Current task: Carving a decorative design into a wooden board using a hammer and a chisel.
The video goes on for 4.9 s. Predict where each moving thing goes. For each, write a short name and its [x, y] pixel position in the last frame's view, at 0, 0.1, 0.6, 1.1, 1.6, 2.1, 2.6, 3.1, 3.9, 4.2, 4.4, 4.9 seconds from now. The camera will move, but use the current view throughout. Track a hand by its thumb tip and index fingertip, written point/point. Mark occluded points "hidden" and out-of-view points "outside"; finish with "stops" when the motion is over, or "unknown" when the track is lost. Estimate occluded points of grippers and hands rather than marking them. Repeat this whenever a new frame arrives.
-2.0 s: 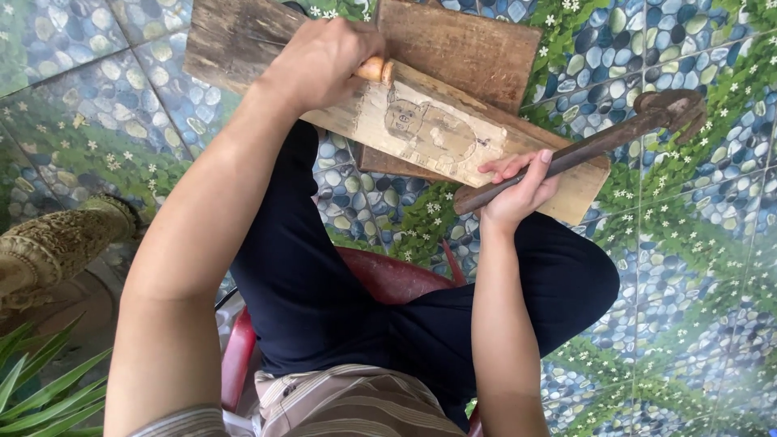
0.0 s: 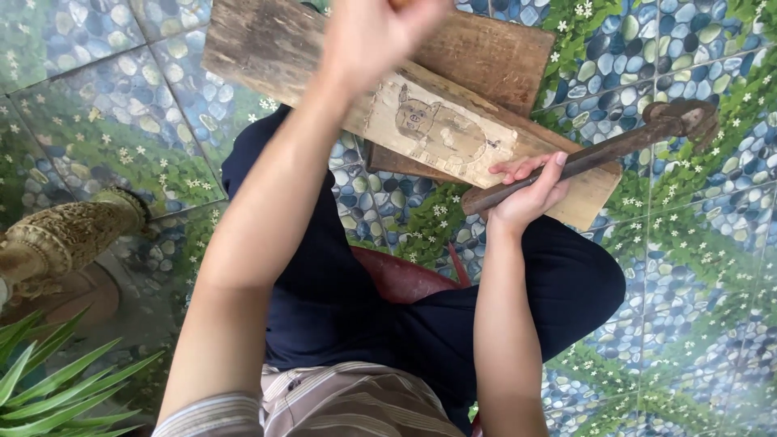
claw hammer with dark wooden handle: [605, 151] [605, 149] [603, 149] [629, 248] [548, 259] [569, 269] [557, 255] [586, 297] [560, 272] [535, 255] [577, 265] [544, 259]
chisel with orange wooden handle: [395, 6] [448, 80] [458, 129] [459, 122] [458, 123] [453, 122] [450, 122] [448, 121] [447, 116] [440, 119] stops
left hand: [441, 2]/[430, 14] [497, 80]/[469, 101] [509, 154]/[499, 143] [507, 146]/[495, 137] [479, 133]/[484, 136] [482, 137]/[481, 135] [482, 132]/[482, 132] [481, 138]/[478, 134] [481, 127]/[478, 134] [494, 140]/[473, 132] [476, 127]/[470, 128] [494, 135]/[472, 128]
right hand: [563, 155]/[538, 161] [562, 154]/[535, 161] [561, 157]/[538, 166] [588, 289]/[561, 286] [528, 294]/[486, 296] [557, 305]/[505, 298] [559, 295]/[511, 299] [586, 333]/[537, 312] [546, 300]/[499, 298] [533, 283]/[488, 284] [583, 307]/[529, 306] [545, 288]/[501, 286]

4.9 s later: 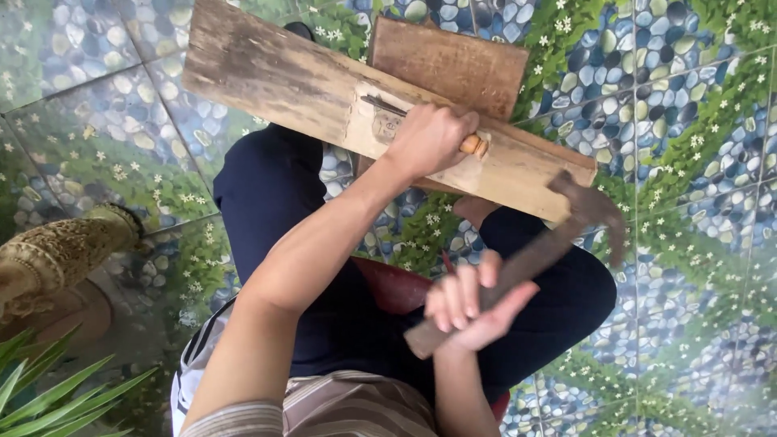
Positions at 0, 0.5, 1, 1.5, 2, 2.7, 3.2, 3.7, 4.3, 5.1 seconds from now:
claw hammer with dark wooden handle: [532, 259] [494, 237] [567, 124] [580, 126] [577, 127] [579, 129] [578, 129] [579, 131] [591, 141] [646, 218]
chisel with orange wooden handle: [427, 124] [427, 119] [426, 123] [367, 106] [309, 90] [323, 84] [325, 90] [301, 77] [318, 90] [457, 141]
long wooden board with pig drawing: [386, 121] [386, 121] [386, 121] [386, 121] [386, 121] [386, 121] [386, 121] [386, 121] [408, 124] [405, 134]
left hand: [481, 142]/[460, 135] [473, 140]/[459, 135] [483, 136]/[460, 135] outside [366, 85]/[341, 83] [369, 103]/[344, 87] [348, 98]/[357, 88] [362, 120]/[366, 32] [367, 170]/[387, 71] [498, 167]/[488, 149]
right hand: [534, 287]/[491, 286] [509, 261]/[467, 270] [541, 138]/[521, 153] [538, 145]/[513, 164] [535, 145]/[509, 164] [535, 148]/[509, 165] [535, 147]/[513, 157] [538, 147]/[512, 161] [556, 155]/[529, 172] [607, 235]/[584, 228]

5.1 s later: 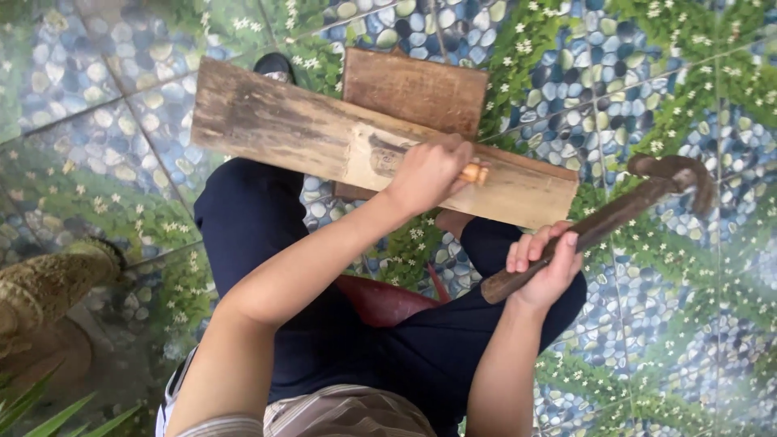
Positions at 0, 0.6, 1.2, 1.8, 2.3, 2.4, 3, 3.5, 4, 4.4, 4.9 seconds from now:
claw hammer with dark wooden handle: [607, 220] [521, 255] [476, 259] [575, 285] [507, 264] [516, 259] [547, 270] [487, 251] [590, 264] [536, 228] [544, 147]
chisel with orange wooden handle: [431, 159] [419, 144] [421, 149] [421, 150] [420, 149] [418, 150] [415, 147] [415, 146] [407, 143] [405, 140] [404, 136]
left hand: [471, 181]/[460, 165] [460, 146]/[450, 151] [445, 155]/[446, 147] [454, 162]/[445, 153] [456, 159]/[445, 157] [453, 162]/[442, 158] [429, 153]/[440, 152] [444, 164]/[438, 158] [438, 153]/[432, 148] [435, 154]/[431, 151] [443, 145]/[435, 139]
right hand: [575, 238]/[554, 233] [509, 277]/[482, 282] [489, 273]/[455, 292] [578, 315]/[533, 315] [522, 280]/[479, 286] [536, 277]/[496, 293] [546, 300]/[498, 295] [505, 260]/[466, 274] [584, 295]/[552, 299] [542, 250]/[500, 256] [497, 166]/[490, 167]

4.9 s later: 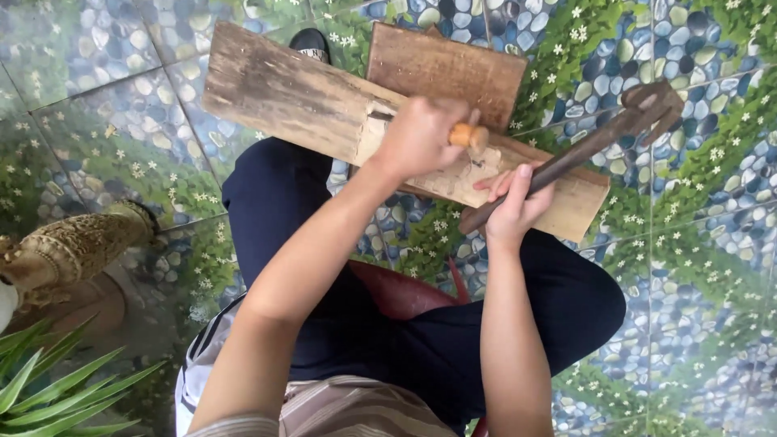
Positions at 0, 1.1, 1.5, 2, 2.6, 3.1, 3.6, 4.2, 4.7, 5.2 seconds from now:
chisel with orange wooden handle: [431, 126] [322, 91] [332, 91] [322, 105] [354, 111] [323, 112] [350, 104] [320, 94] [338, 90] [353, 60]
left hand: [471, 139]/[463, 132] [329, 106]/[367, 112] [355, 114]/[364, 108] [348, 118]/[363, 106] [361, 120]/[366, 109] [370, 113]/[342, 120] [381, 112]/[382, 58] [332, 92]/[375, 71] [362, 104]/[373, 95] [381, 90]/[371, 77]
right hand: [528, 167]/[521, 167] [529, 167]/[517, 171] [531, 167]/[519, 172] [531, 164]/[520, 167] [525, 163]/[517, 166] [525, 162]/[518, 164] [524, 162]/[513, 167] [528, 161]/[517, 163] [527, 161]/[515, 164] [527, 160]/[501, 179]

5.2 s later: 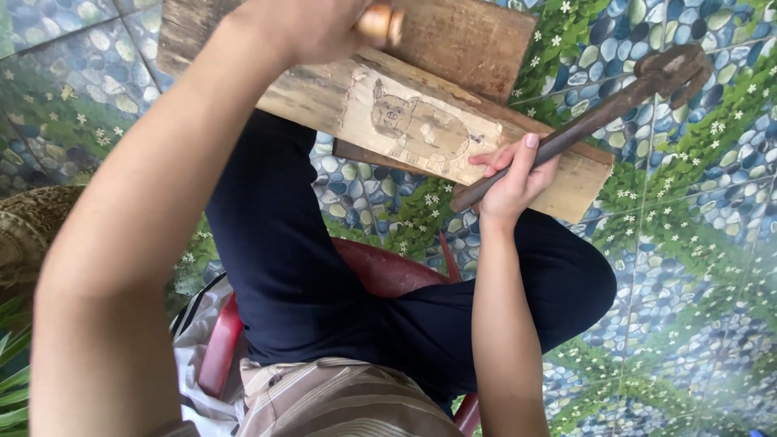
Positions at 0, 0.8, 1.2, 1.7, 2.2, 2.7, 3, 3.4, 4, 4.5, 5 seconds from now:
claw hammer with dark wooden handle: [592, 119] [589, 124] [589, 124] [592, 126] [592, 127] [556, 256] [516, 224] [548, 250] [590, 214] [565, 179] [563, 180]
chisel with orange wooden handle: [340, 17] [329, 124] [381, 122] [447, 120] [444, 96] [437, 100] [434, 99] [432, 100] [425, 98] [305, 0] [323, 5]
left hand: [373, 55]/[361, 38] [355, 141]/[338, 123] [344, 6]/[342, 10] [498, 146]/[487, 127] [483, 114]/[480, 96] [458, 107]/[476, 94] [470, 119]/[467, 101] [456, 109]/[471, 100] [478, 92]/[457, 109] outside outside
right hand: [534, 139]/[504, 160] [533, 142]/[522, 141] [535, 139]/[527, 134] [544, 138]/[518, 156] [540, 144]/[517, 158] [557, 305]/[508, 302] [536, 277]/[490, 285] [557, 295]/[504, 294] [571, 238]/[526, 235] [543, 196]/[509, 198] [543, 195]/[510, 198]

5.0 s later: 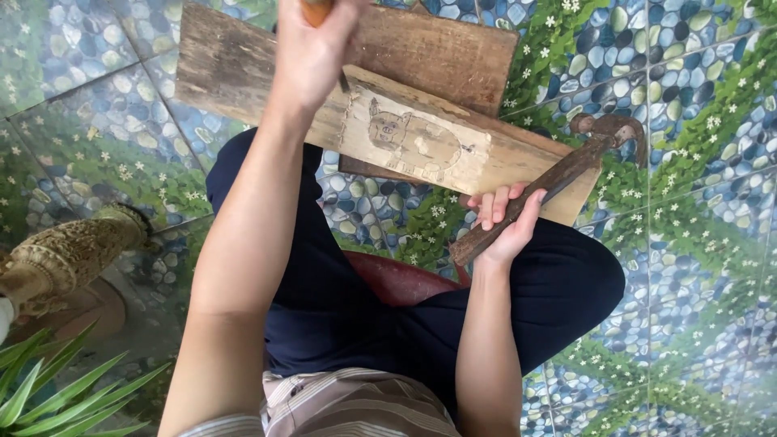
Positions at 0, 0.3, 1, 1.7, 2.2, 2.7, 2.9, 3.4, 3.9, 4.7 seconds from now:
claw hammer with dark wooden handle: [559, 177] [558, 177] [556, 173] [570, 63] [565, 38] [512, 17] [554, 52] [575, 51] [488, 73] [530, 119]
chisel with orange wooden handle: [325, 36] [336, 37] [348, 32] [380, 14] [384, 19] [381, 30] [387, 29] [383, 38] [382, 44] [357, 96]
left hand: outside/[352, 23] [380, 3]/[355, 26] outside/[358, 24] outside/[398, 9] [431, 15]/[402, 20] [430, 32]/[398, 35] [432, 32]/[402, 29] [425, 41]/[387, 43] [420, 46]/[386, 42] [403, 105]/[356, 113]
right hand: [541, 194]/[509, 199] [540, 194]/[508, 199] [538, 195]/[508, 198] [508, 143]/[521, 112] [510, 29]/[492, 8] [487, 33]/[472, 28] [500, 40]/[474, 36] [530, 49]/[518, 28] [488, 97]/[472, 88] [511, 141]/[507, 132]

